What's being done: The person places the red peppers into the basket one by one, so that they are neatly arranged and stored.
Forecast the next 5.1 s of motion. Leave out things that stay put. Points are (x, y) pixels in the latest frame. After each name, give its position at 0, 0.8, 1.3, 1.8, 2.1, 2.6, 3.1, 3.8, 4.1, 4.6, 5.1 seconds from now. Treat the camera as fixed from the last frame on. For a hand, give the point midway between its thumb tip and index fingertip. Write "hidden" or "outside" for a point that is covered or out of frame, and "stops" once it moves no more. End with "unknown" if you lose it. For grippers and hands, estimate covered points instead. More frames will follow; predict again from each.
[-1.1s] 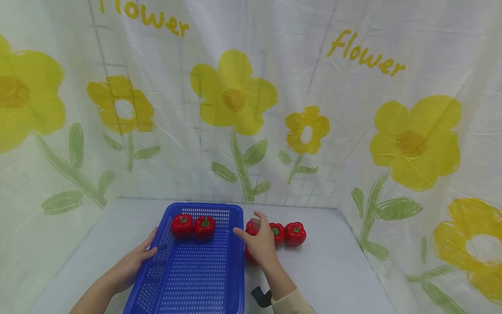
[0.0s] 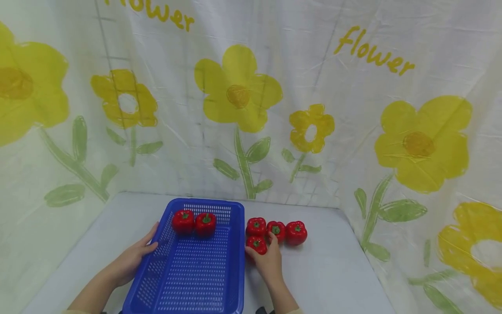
red bell pepper: (256, 248) (256, 248) (262, 243) (263, 233) (260, 231) (246, 225) (232, 221) (210, 223) (205, 224) (194, 226) (185, 230)
right hand: (255, 239) (254, 245) (259, 239) (260, 229) (256, 228) (243, 222) (228, 217) (207, 220) (202, 221) (190, 225) (181, 229)

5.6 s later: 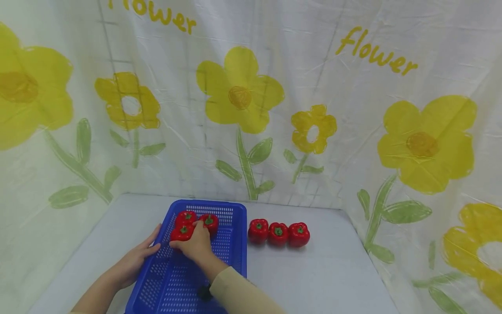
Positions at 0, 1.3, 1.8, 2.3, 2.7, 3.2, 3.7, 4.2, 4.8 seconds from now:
right hand: (179, 233) (178, 241) (176, 239) (182, 228) (186, 225) (203, 228) (220, 227) (238, 226) (260, 228)

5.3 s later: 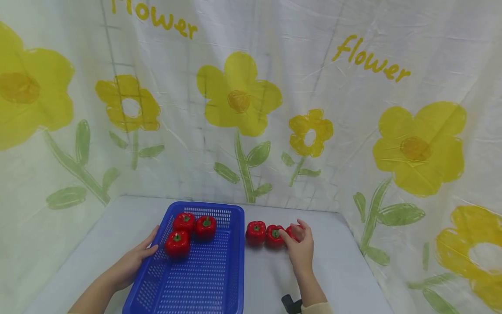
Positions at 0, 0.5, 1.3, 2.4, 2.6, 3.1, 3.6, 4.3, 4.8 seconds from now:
red bell pepper: (294, 234) (294, 234) (296, 236) (301, 235) (302, 233) (298, 228) (290, 224) (275, 222) (264, 220)
right hand: (286, 224) (297, 228) (295, 233) (299, 230) (299, 228) (295, 223) (288, 219) (272, 217) (260, 215)

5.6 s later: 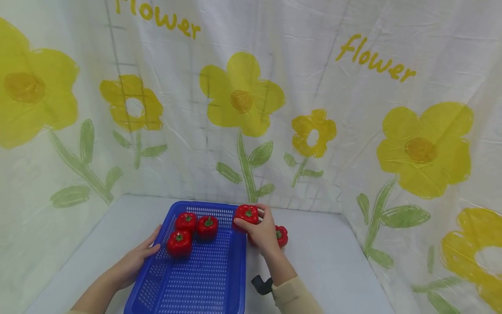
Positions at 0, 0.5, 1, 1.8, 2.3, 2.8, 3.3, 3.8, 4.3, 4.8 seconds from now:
red bell pepper: (246, 217) (230, 222) (218, 228) (206, 239) (202, 242) stops
right hand: (244, 211) (226, 217) (214, 222) (203, 232) (200, 235) (201, 235) (200, 237) stops

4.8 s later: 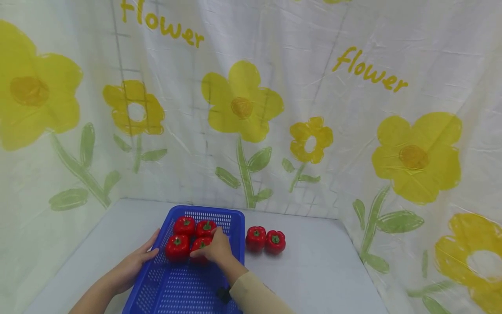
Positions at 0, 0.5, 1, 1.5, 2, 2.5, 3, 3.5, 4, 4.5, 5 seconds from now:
red bell pepper: (275, 242) (275, 242) (275, 242) (275, 242) (275, 242) (275, 242) (276, 239) (278, 238) (280, 231) (275, 223) (265, 223)
right hand: (199, 243) (204, 236) (216, 229) (243, 226) (262, 226) (270, 235) (273, 238) (276, 237) (279, 229) (273, 221) (261, 220)

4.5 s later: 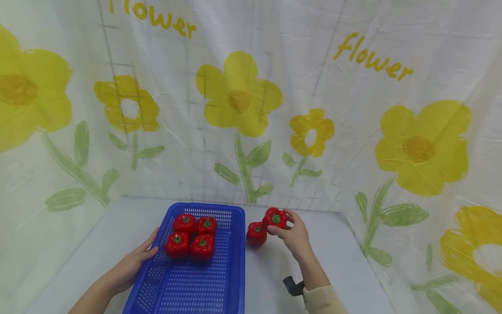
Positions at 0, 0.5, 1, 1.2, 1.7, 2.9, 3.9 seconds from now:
red bell pepper: (275, 221) (264, 221) (245, 225) (235, 226) (213, 233) (177, 260) (166, 270)
right hand: (274, 217) (262, 217) (243, 219) (234, 222) (211, 229) (172, 260) (165, 265)

